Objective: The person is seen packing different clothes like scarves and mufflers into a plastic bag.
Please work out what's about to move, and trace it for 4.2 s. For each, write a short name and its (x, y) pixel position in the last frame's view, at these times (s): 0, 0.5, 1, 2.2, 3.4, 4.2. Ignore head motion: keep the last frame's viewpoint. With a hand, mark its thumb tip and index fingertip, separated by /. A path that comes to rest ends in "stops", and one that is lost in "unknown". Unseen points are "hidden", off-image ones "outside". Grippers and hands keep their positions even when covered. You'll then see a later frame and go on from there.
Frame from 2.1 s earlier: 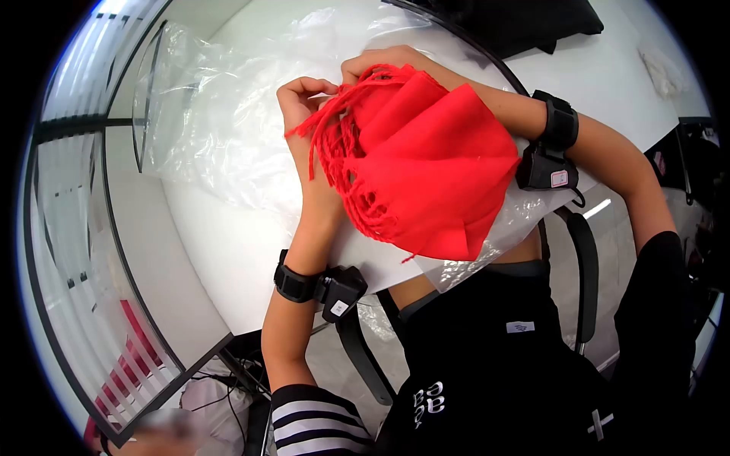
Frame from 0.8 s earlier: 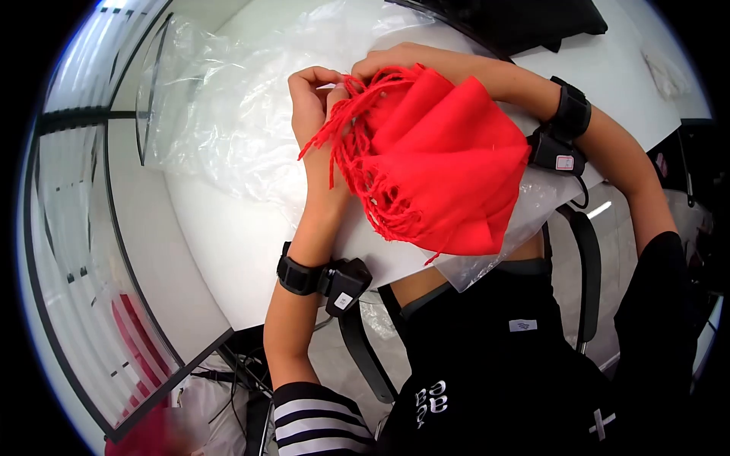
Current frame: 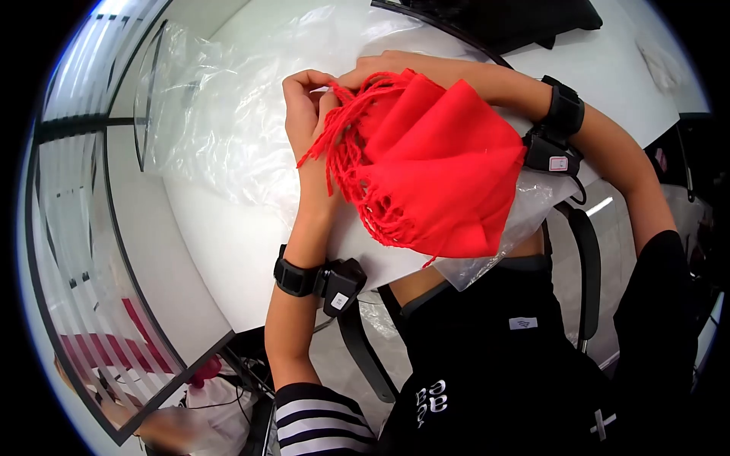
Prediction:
right hand: (375, 110)/(362, 106) (374, 114)/(362, 107) (381, 115)/(367, 107) (377, 119)/(353, 108) (379, 115)/(350, 101) (387, 124)/(361, 112)

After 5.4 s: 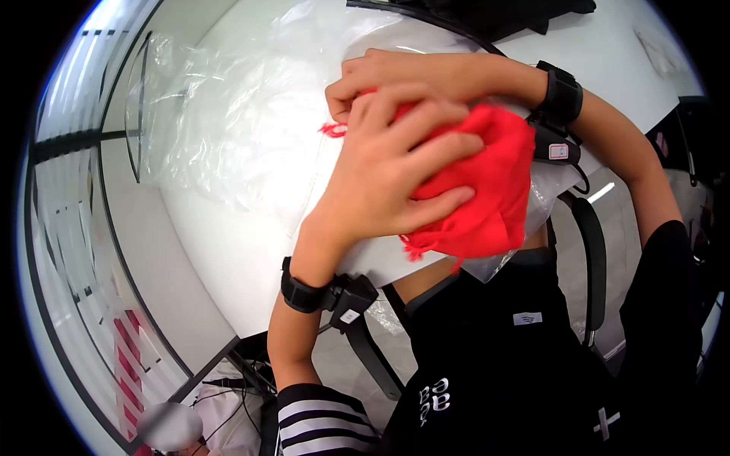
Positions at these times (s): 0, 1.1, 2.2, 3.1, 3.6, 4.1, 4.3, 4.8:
red fringed scarf: (485, 182) (315, 150) (385, 183) (397, 187) (384, 180) (360, 149) (374, 138) (383, 156)
left hand: (462, 184)/(464, 135) (338, 169)/(340, 168) (289, 89)/(308, 120) (316, 78)/(336, 114) (292, 77)/(302, 116) (305, 90)/(297, 132) (299, 78)/(295, 114) (293, 86)/(285, 116)
right hand: (378, 134)/(351, 124) (378, 125)/(342, 85) (365, 117)/(339, 98) (363, 113)/(326, 98) (361, 104)/(324, 96) (397, 114)/(349, 85) (418, 106)/(382, 83) (448, 94)/(424, 75)

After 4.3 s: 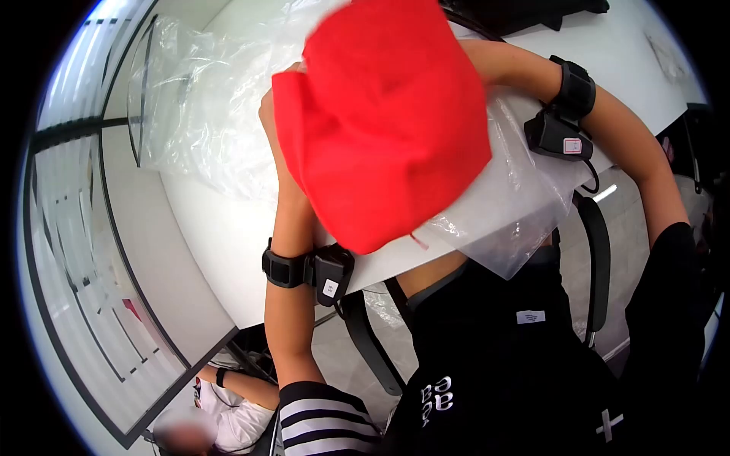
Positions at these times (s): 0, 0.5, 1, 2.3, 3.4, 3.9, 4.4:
red fringed scarf: (382, 125) (391, 145) (392, 144) (399, 149) (404, 148) stops
right hand: (427, 95)/(391, 70) (457, 85)/(433, 65) (464, 84)/(438, 64) (436, 87)/(416, 66) (434, 87)/(413, 73) (432, 93)/(413, 75) (435, 87)/(419, 72)

